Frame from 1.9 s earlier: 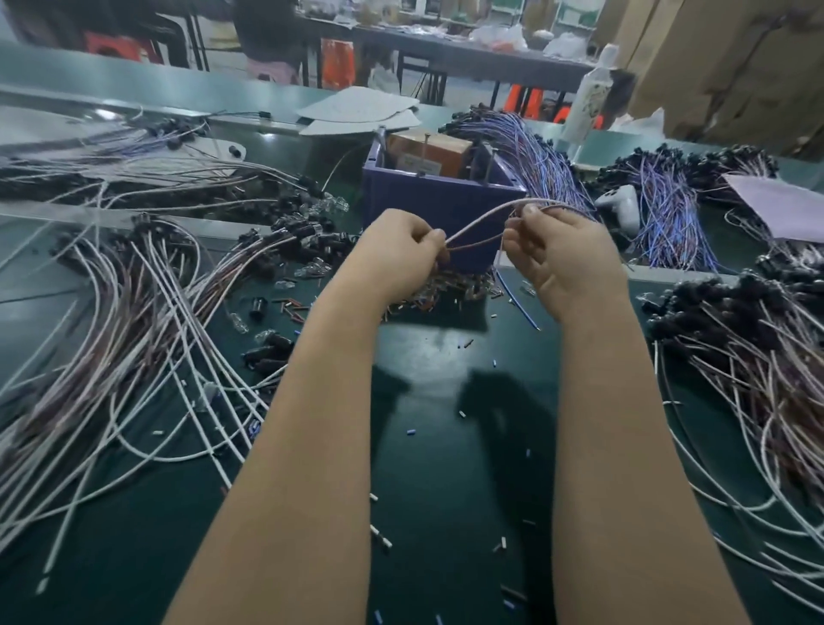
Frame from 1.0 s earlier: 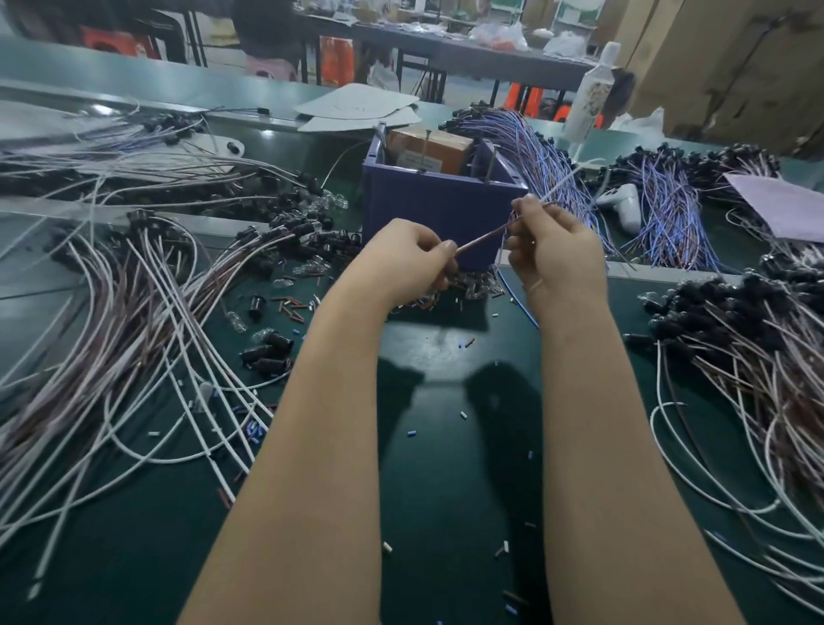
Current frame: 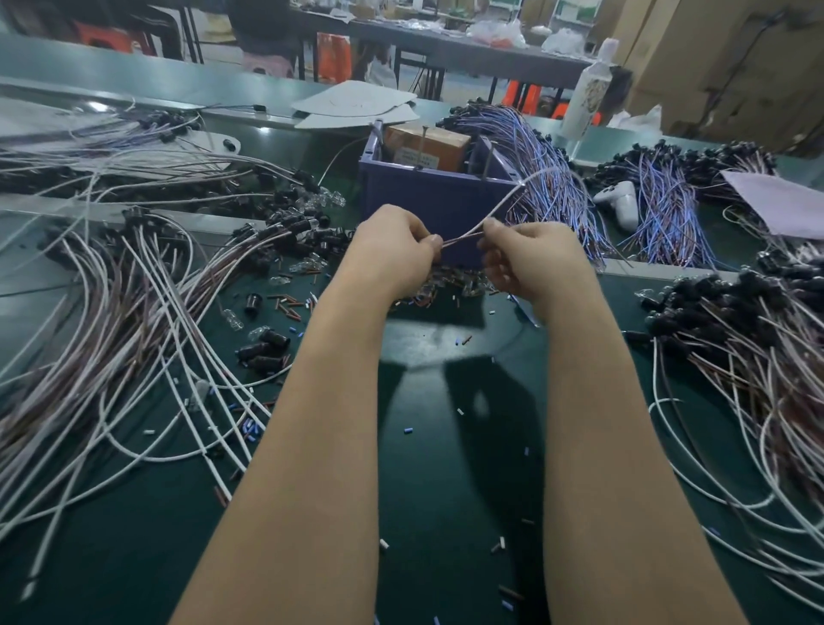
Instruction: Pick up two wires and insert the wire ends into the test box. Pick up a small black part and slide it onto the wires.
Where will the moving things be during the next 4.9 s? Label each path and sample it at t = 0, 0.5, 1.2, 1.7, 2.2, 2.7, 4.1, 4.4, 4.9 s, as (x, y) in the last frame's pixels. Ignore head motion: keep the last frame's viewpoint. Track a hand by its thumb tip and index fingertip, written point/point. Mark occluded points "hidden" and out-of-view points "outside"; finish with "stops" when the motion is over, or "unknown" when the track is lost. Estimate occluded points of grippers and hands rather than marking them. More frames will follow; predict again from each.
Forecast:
white and brown wire pair with black bulb socket: (502, 206) (586, 234) (539, 230) (507, 233) (507, 236) (504, 238) (454, 321) (443, 242) (452, 306)
left hand: (440, 232)/(440, 256) (447, 225)/(446, 243) (381, 224)/(383, 249) (420, 209)/(419, 216) (412, 216)/(417, 218) (412, 224)/(411, 214) (410, 184)/(429, 186) (350, 143)/(372, 147) (371, 165)/(387, 174)
right hand: (484, 221)/(480, 247) (459, 234)/(449, 241) (535, 218)/(524, 219) (511, 223)/(502, 231) (512, 228)/(496, 241) (510, 229)/(497, 235) (410, 199)/(400, 203) (463, 195)/(451, 196) (510, 220)/(495, 225)

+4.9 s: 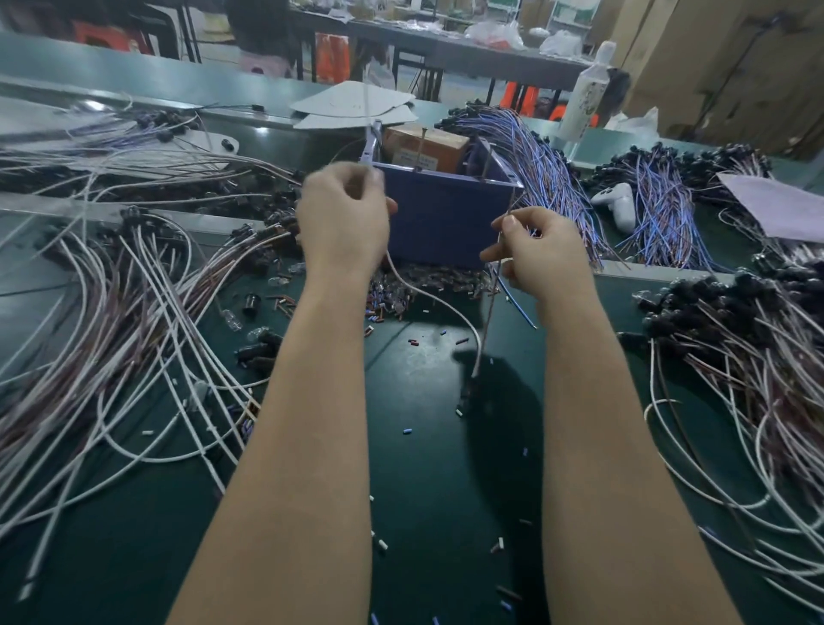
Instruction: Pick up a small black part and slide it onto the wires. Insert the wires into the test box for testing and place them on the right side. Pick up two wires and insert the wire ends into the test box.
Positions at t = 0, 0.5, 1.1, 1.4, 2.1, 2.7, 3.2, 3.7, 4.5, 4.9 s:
white and brown wire pair with black bulb socket: (451, 307) (451, 305) (409, 306) (433, 312) (450, 317) (453, 317) (413, 255) outside (757, 373) hidden
left hand: (371, 166)/(387, 176) (411, 210)/(413, 209) (401, 189)/(408, 189) (402, 195)/(411, 195) (407, 209)/(417, 206) (401, 207)/(412, 208) (609, 206)/(603, 218) outside (732, 285)/(757, 292) (272, 200)/(279, 195)
right hand: (508, 221)/(494, 227) (497, 226)/(496, 214) (451, 231)/(450, 233) (477, 244)/(471, 232) (474, 236)/(468, 213) (458, 301)/(462, 312) (576, 235)/(577, 239) outside (814, 314)/(800, 309) (324, 274)/(331, 269)

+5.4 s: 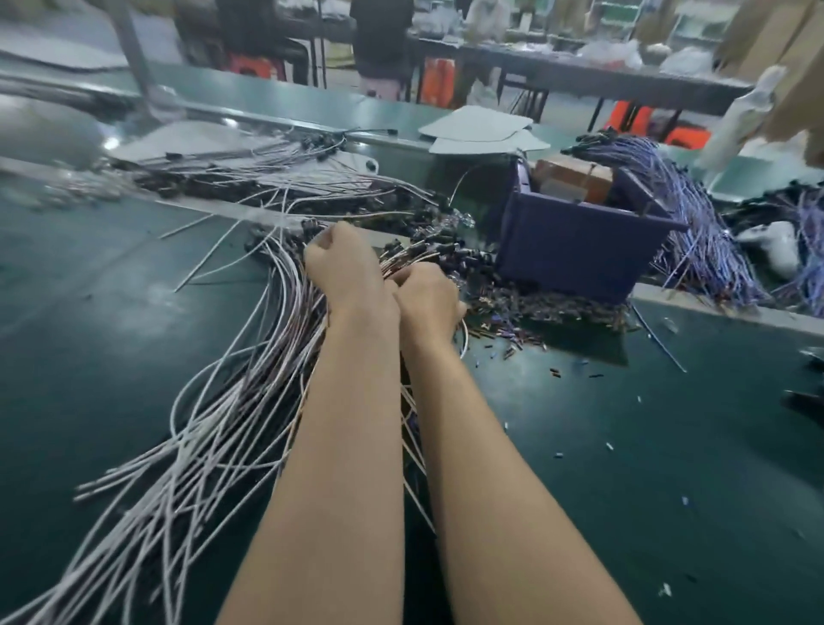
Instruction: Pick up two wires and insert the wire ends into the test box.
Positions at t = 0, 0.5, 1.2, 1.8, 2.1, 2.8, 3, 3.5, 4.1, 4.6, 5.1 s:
white and brown wire pair with black bulb socket: (399, 271) (521, 194) (652, 268) (660, 254) (631, 250) (662, 249) (629, 237) (692, 269) (677, 256) (649, 287) (665, 349)
left hand: (337, 233)/(350, 226) (481, 195)/(481, 214) (584, 239)/(604, 258) (623, 251)/(622, 266) (586, 248)/(584, 267) (625, 251)/(634, 275) (583, 237)/(593, 262) (607, 285)/(613, 307) (602, 264)/(603, 280) (580, 273)/(584, 298) (595, 261)/(596, 276)
right hand: (394, 284)/(390, 282) (500, 201)/(501, 198) (664, 251)/(652, 255) (639, 250)/(635, 272) (633, 241)/(624, 256) (655, 249)/(654, 255) (621, 235)/(617, 246) (733, 259)/(721, 255) (605, 260)/(598, 291) (654, 266)/(648, 304) (607, 271)/(595, 295)

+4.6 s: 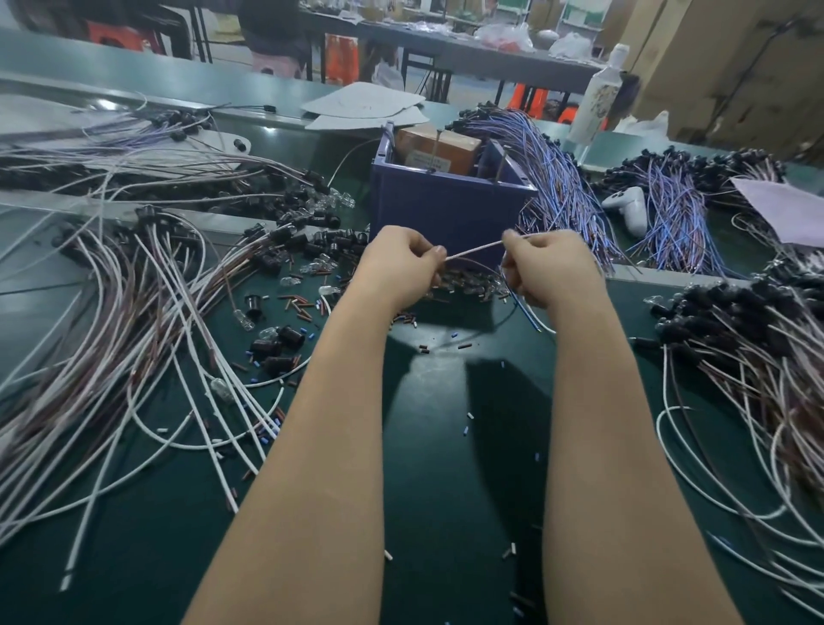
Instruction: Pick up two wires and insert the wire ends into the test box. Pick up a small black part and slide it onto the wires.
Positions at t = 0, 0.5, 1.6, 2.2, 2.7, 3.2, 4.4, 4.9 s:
white and brown wire pair with black bulb socket: (502, 251) (519, 310) (526, 306) (462, 309) (450, 303) (449, 307) (434, 311) (320, 304)
left hand: (441, 244)/(444, 268) (448, 230)/(454, 245) (403, 226)/(418, 250) (480, 243)/(476, 265) (436, 227)/(448, 247) (425, 213)/(443, 238) (389, 202)/(370, 179) (473, 226)/(477, 250)
right hand: (507, 231)/(502, 268) (461, 239)/(454, 264) (507, 250)/(496, 275) (488, 204)/(484, 206) (502, 226)/(495, 216) (494, 226)/(505, 196) (496, 333)/(499, 324) (470, 217)/(477, 234)

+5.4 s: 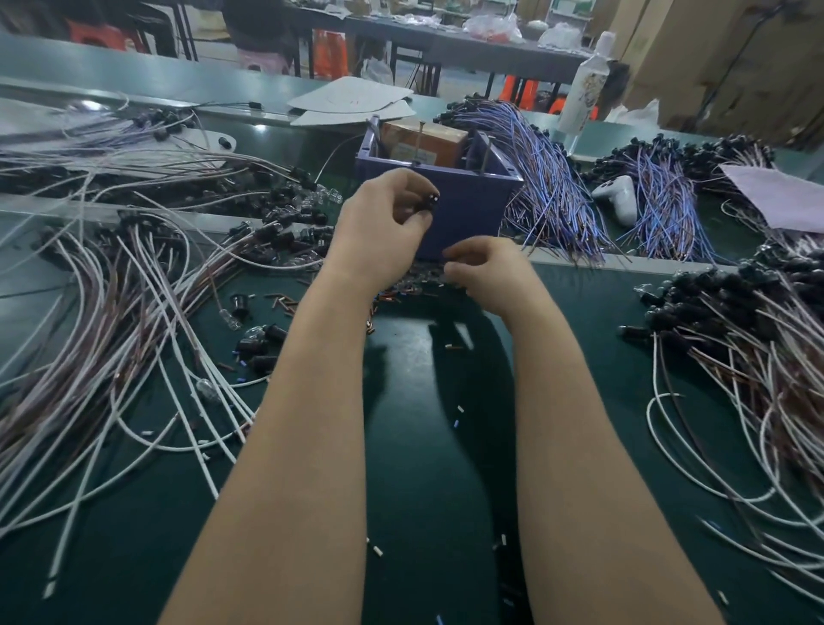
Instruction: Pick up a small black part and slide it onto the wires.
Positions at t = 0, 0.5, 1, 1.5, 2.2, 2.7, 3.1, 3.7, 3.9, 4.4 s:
left hand: (425, 214)/(439, 197) (445, 198)/(465, 182) (450, 192)/(452, 178) (443, 214)/(461, 193) (420, 201)/(432, 180) (424, 203)/(438, 193) (429, 198)/(439, 202) (431, 216)/(436, 226) (429, 217)/(434, 225) (426, 217)/(430, 198)
right hand: (446, 267)/(439, 257) (445, 208)/(438, 205) (444, 208)/(437, 210) (454, 212)/(446, 217) (439, 206)/(428, 193) (442, 179)/(448, 177) (434, 184)/(444, 179) (441, 197)/(451, 192) (438, 196)/(447, 192) (432, 249)/(426, 257)

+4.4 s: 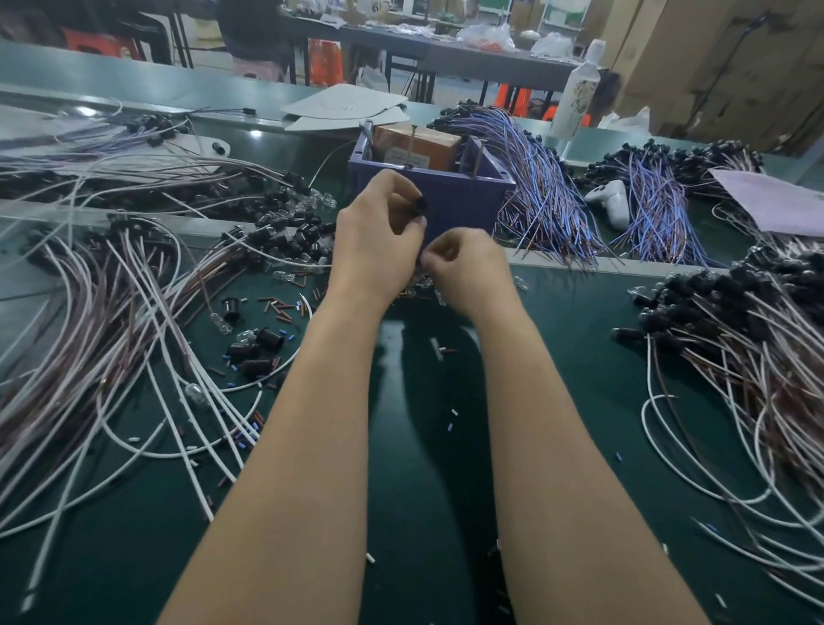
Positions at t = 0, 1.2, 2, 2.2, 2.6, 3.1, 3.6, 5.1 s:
white and brown wire pair with black bulb socket: (322, 265) (326, 253) (328, 256) (326, 257) (325, 252) (321, 237) stops
small clear glass bulb: hidden (438, 198) (454, 201) (454, 199) (441, 189) (451, 182) (443, 177) (438, 185)
left hand: (419, 220)/(422, 201) (424, 219)/(433, 200) (436, 213)/(446, 201) (437, 211)/(448, 200) (423, 207)/(430, 192) (417, 209)/(425, 191) (420, 207)/(428, 186) (416, 210)/(424, 190)
right hand: (424, 252)/(419, 260) (446, 193)/(440, 183) (456, 198)/(452, 190) (457, 195)/(453, 188) (446, 177)/(445, 185) (463, 184)/(450, 174) (450, 180)/(448, 165) (447, 185)/(447, 175)

